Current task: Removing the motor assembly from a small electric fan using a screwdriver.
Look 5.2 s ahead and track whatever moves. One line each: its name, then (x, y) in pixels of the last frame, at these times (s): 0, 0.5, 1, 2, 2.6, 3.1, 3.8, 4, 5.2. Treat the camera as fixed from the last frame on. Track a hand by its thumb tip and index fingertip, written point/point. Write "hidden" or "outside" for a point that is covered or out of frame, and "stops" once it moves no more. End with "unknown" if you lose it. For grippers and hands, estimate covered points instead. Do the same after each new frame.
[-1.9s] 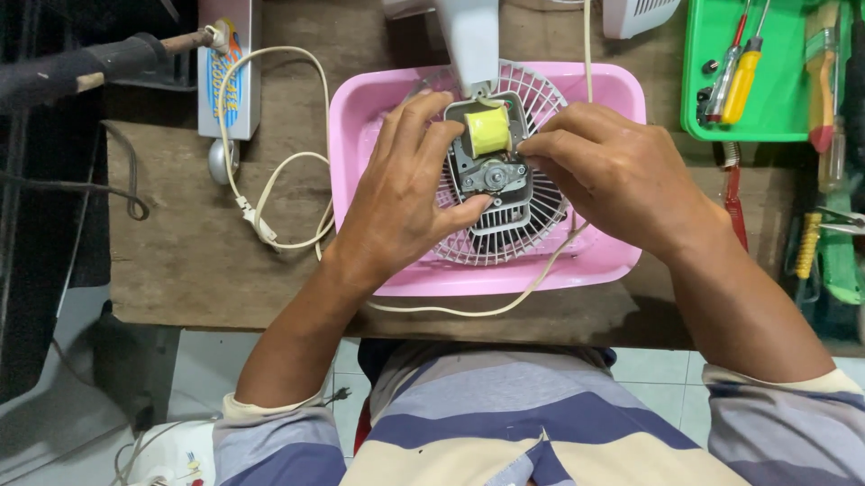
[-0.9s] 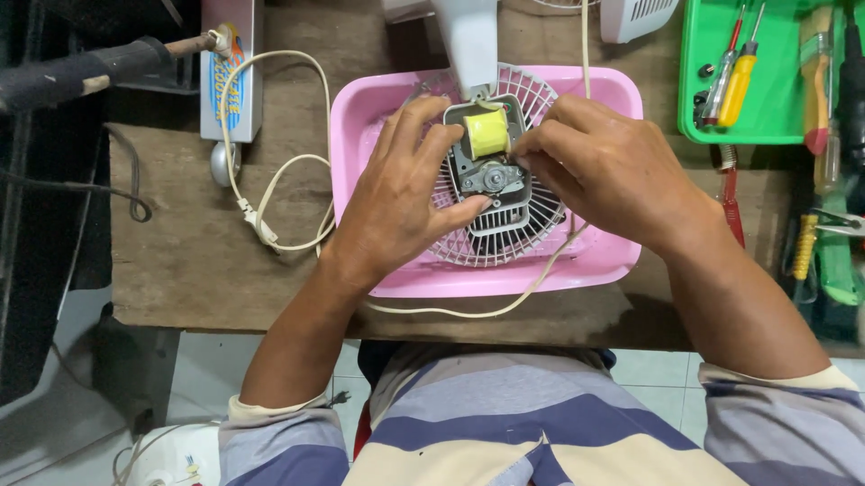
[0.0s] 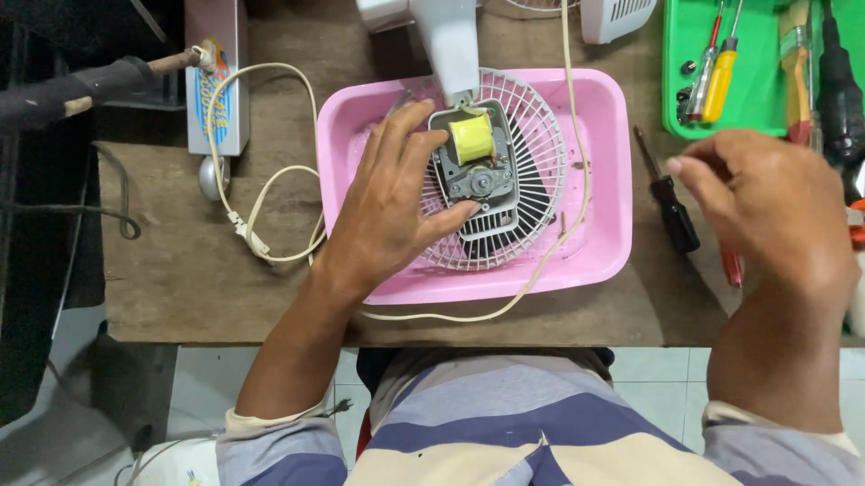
black-handled screwdriver: (668, 200) (689, 205) (752, 185) (563, 161) (557, 158) (554, 155) (564, 177) (565, 165) (556, 169)
left hand: (475, 204)/(447, 134) (472, 210)/(447, 134) (469, 208)/(444, 147) (473, 208)/(440, 152) stops
right hand: (675, 161)/(693, 164) (688, 234)/(714, 231) (756, 209)/(790, 170) (547, 188)/(582, 118) (535, 187)/(569, 99) (537, 181)/(580, 78) (528, 195)/(676, 196) (519, 195)/(696, 197) (527, 194)/(655, 173)

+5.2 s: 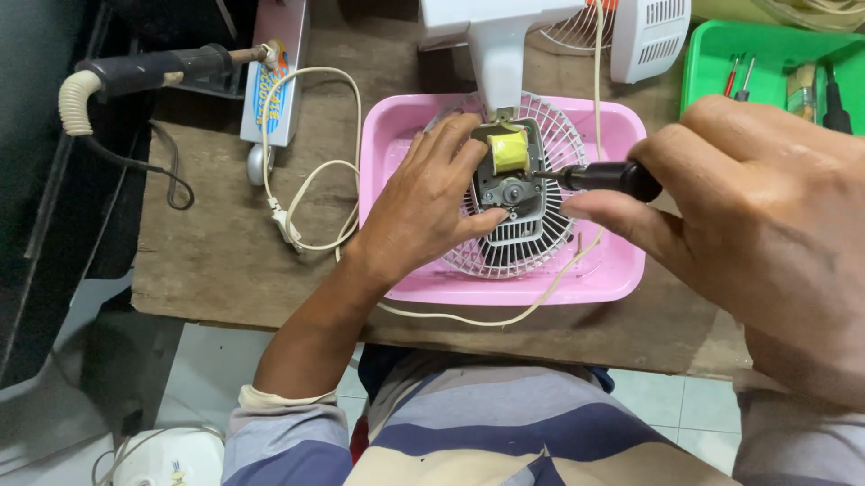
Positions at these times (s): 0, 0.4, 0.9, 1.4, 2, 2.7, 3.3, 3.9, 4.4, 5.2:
black-handled screwdriver: (599, 177) (608, 168) (615, 172) (587, 181) (602, 177) (598, 185) (501, 123) (441, 109) (446, 108) (382, 93)
small metal screw: (578, 242) (578, 242) (578, 242) (578, 242) (578, 242) (578, 242) (578, 242) hidden hidden (488, 185)
left hand: (504, 217)/(481, 164) (502, 216)/(483, 156) (597, 202)/(598, 154) (581, 195)/(595, 154) (583, 185)/(600, 159) (567, 203)/(602, 158) (529, 159)/(528, 123) (477, 143)/(477, 116) (480, 145)/(480, 119) (422, 125)/(420, 101)
right hand: (568, 199)/(687, 189) (556, 192)/(723, 214) (539, 194)/(707, 215) (630, 185)/(590, 148) (585, 192)/(629, 157) (563, 209)/(663, 196) (620, 277)/(633, 286) (599, 267)/(594, 267) (608, 263)/(606, 271) (506, 193)/(492, 187)

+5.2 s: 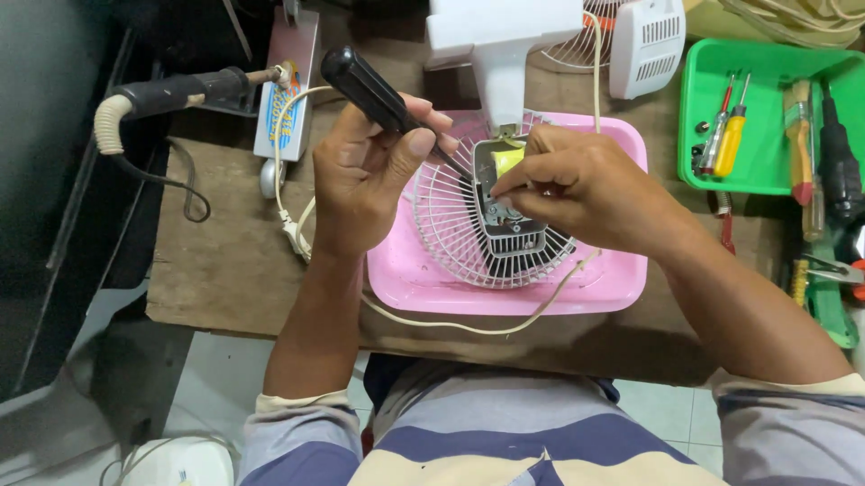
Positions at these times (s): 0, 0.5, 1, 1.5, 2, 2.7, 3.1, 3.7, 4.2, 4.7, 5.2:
black-handled screwdriver: (388, 108) (394, 110) (456, 143) (510, 172) (514, 175) (524, 201) (517, 203) (527, 201) (526, 192) (522, 191) (533, 184)
left hand: (425, 137)/(424, 115) (434, 140)/(431, 119) (484, 175)/(483, 145) (502, 199)/(509, 163) (501, 196)/(503, 170) (512, 207)/(512, 170) (511, 221)/(514, 177) (512, 211)/(517, 183) (507, 205)/(516, 178) (504, 201)/(514, 179) (495, 206)/(506, 146)
right hand: (507, 202)/(493, 196) (500, 199)/(486, 195) (508, 161)/(496, 115) (508, 189)/(496, 130) (510, 191)/(496, 133) (511, 228)/(520, 171) (527, 222)/(515, 189) (488, 238)/(545, 178) (490, 219)/(561, 165) (494, 210)/(533, 161) (491, 211)/(553, 163)

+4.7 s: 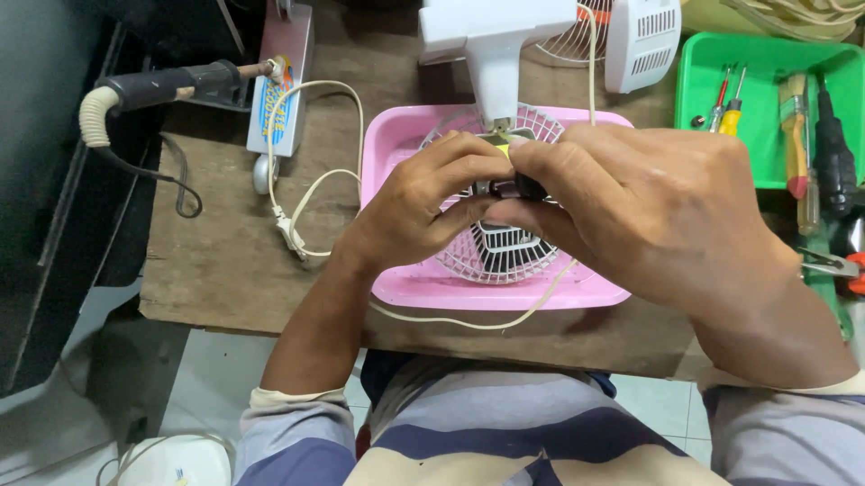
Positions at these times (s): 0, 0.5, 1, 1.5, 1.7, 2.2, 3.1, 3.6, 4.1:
black-handled screwdriver: (516, 186) (527, 179) (524, 193) (529, 197) (515, 200) (528, 212) (523, 198) (526, 192) (528, 186)
left hand: (499, 196)/(509, 175) (489, 201)/(500, 141) (501, 190)/(505, 174) (481, 194)/(482, 180) (481, 200)/(480, 191) (483, 193)/(477, 190) (484, 194)/(479, 193) (485, 190)/(472, 191) (471, 196)/(487, 181)
right hand: (488, 205)/(527, 156) (484, 206)/(547, 157) (483, 246)/(521, 147) (513, 221)/(518, 169) (482, 230)/(531, 176) (543, 237)/(499, 182) (478, 207)/(573, 189) (547, 191)/(483, 186) (523, 201)/(556, 170)

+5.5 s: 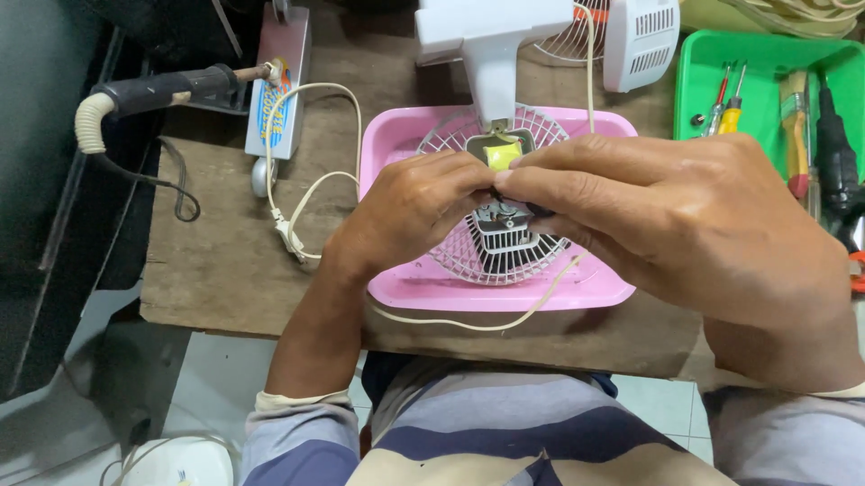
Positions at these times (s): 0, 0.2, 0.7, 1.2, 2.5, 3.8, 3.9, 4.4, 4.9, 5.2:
black-handled screwdriver: (527, 207) (524, 207) (525, 222) (515, 201) (522, 210) (623, 200) (657, 178) (625, 169) (608, 165) (605, 164)
left hand: (488, 195)/(499, 181) (489, 195)/(497, 184) (486, 195)/(492, 188) (487, 198)/(487, 185) (493, 220)/(475, 165) (498, 231)/(478, 163) (510, 230)/(480, 166) (515, 239)/(516, 165) (511, 233)/(511, 172) (512, 231)/(510, 172)
right hand: (544, 208)/(509, 181) (517, 207)/(504, 178) (541, 231)/(501, 196) (494, 228)/(526, 178) (520, 219)/(517, 189) (659, 228)/(662, 155) (691, 196)/(704, 141) (639, 167)/(650, 132) (617, 163)/(627, 130) (613, 164)/(624, 131)

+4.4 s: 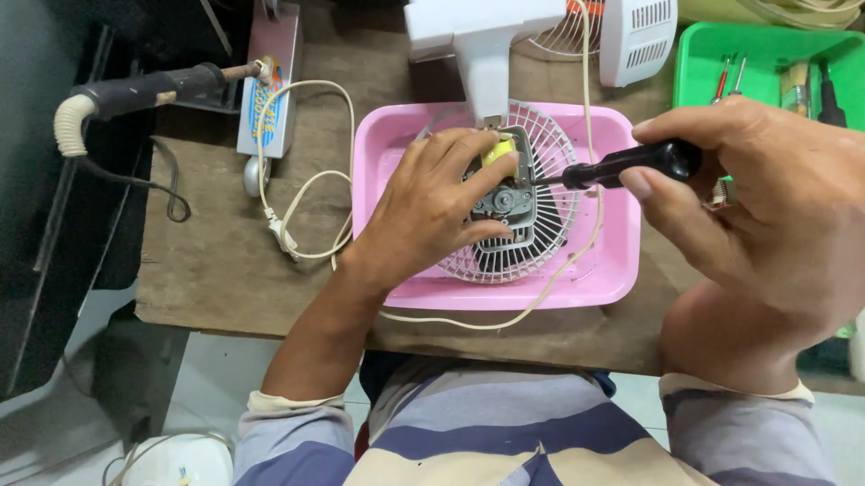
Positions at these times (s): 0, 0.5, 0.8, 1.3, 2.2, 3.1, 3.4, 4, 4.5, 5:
black-handled screwdriver: (619, 167) (602, 163) (599, 162) (597, 166) (595, 172) (597, 174) (598, 170) (592, 167) (588, 172) (588, 174)
left hand: (510, 237)/(510, 163) (506, 231)/(505, 169) (508, 229)/(505, 170) (507, 230)/(504, 171) (590, 204)/(587, 154) (572, 196)/(603, 156) (574, 188)/(589, 167) (577, 190)/(617, 140) (574, 196)/(579, 166) (559, 192)/(581, 165)
right hand: (634, 165)/(645, 129) (611, 161)/(621, 127) (607, 162)/(618, 128) (603, 177)/(614, 131) (574, 230)/(623, 138) (595, 206)/(605, 148) (562, 211)/(658, 155) (570, 209)/(622, 134) (556, 215)/(624, 152) (557, 210)/(640, 161)

